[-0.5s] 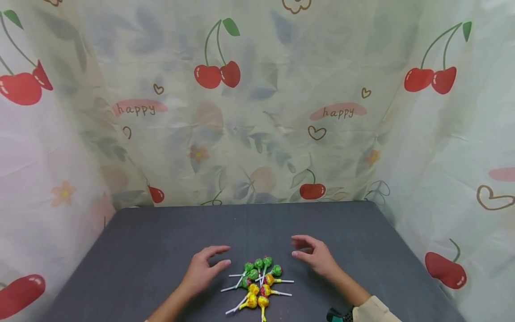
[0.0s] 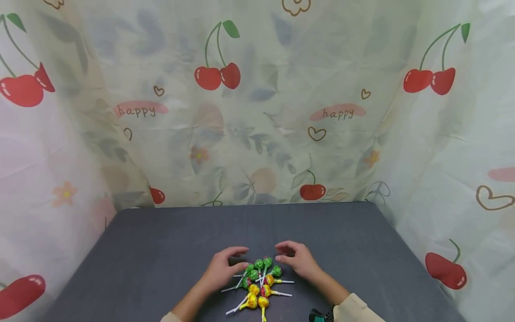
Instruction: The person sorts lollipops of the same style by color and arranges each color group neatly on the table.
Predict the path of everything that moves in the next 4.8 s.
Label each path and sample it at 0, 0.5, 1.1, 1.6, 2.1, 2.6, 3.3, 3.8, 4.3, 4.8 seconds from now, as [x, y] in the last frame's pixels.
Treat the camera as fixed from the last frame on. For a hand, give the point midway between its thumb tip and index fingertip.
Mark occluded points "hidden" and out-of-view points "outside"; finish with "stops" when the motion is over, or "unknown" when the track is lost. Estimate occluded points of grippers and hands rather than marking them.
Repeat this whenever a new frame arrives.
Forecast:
green lollipop: [259, 267] [259, 267] [260, 266] [256, 252] [246, 237] [237, 229] stops
left hand: [249, 252] [260, 256] [263, 256] [257, 244] [247, 229] [240, 223] [239, 223] [238, 226] stops
right hand: [275, 249] [265, 255] stops

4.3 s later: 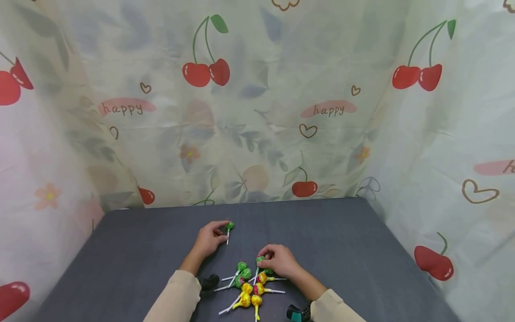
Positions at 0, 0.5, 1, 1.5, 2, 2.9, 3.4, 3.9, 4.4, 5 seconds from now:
green lollipop: [259, 263] [259, 264] [259, 264] [261, 256] [258, 234] [246, 228] [238, 228] stops
right hand: [258, 257] [258, 257] [258, 257] [260, 250] [256, 229] [247, 222] [239, 221] stops

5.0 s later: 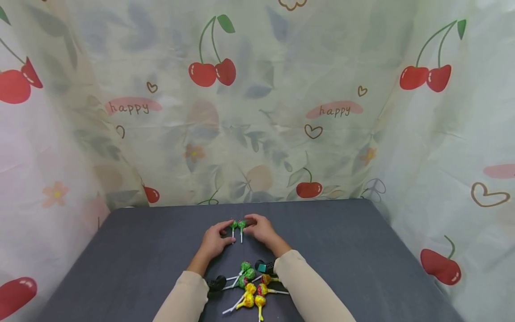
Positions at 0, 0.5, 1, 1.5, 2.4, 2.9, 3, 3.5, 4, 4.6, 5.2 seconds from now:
green lollipop: [248, 273] [248, 273] [248, 273] [248, 273] [248, 273] [249, 272] [249, 271] [255, 263] [259, 246] [257, 231] [254, 227]
right hand: [245, 221] [246, 225] [247, 241] [248, 261] [249, 270] [249, 271] [249, 270] [256, 259] [259, 241] [254, 226] [252, 221]

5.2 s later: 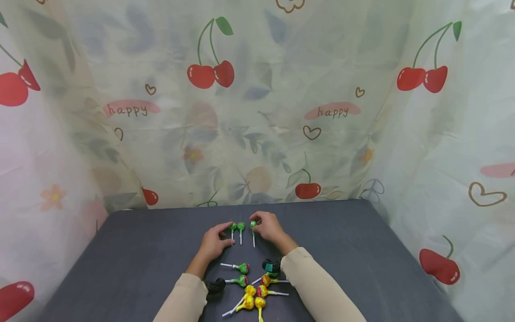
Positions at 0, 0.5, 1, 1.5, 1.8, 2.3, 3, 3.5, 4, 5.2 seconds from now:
green lollipop: [240, 267] [240, 267] [240, 267] [240, 267] [240, 267] [240, 267] [240, 267] [240, 267] [240, 267] [261, 243]
right hand: [252, 222] [249, 223] [248, 222] [249, 223] [249, 221] [251, 222] [244, 244] [241, 259] [243, 264] [261, 236]

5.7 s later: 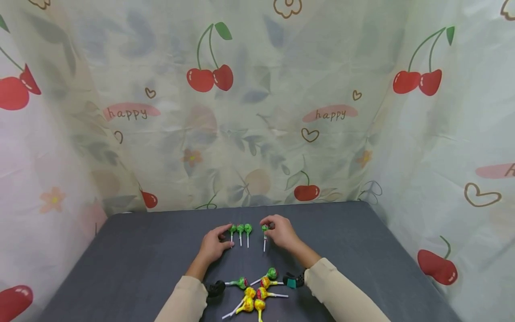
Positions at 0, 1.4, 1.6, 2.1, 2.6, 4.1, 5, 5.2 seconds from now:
right hand: [263, 226] [255, 225] [254, 225] [255, 224] [256, 222] [237, 271] [241, 279] [243, 272]

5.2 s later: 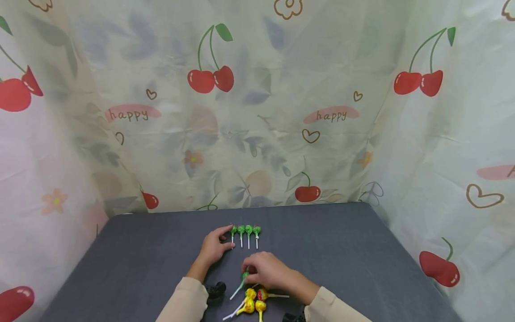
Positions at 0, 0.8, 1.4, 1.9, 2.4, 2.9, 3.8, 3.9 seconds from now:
green lollipop: [244, 279] [261, 245] [268, 235] [265, 233] stops
right hand: [244, 274] [259, 240] [265, 229] [264, 226] [262, 225] [264, 224] [266, 244] [266, 249]

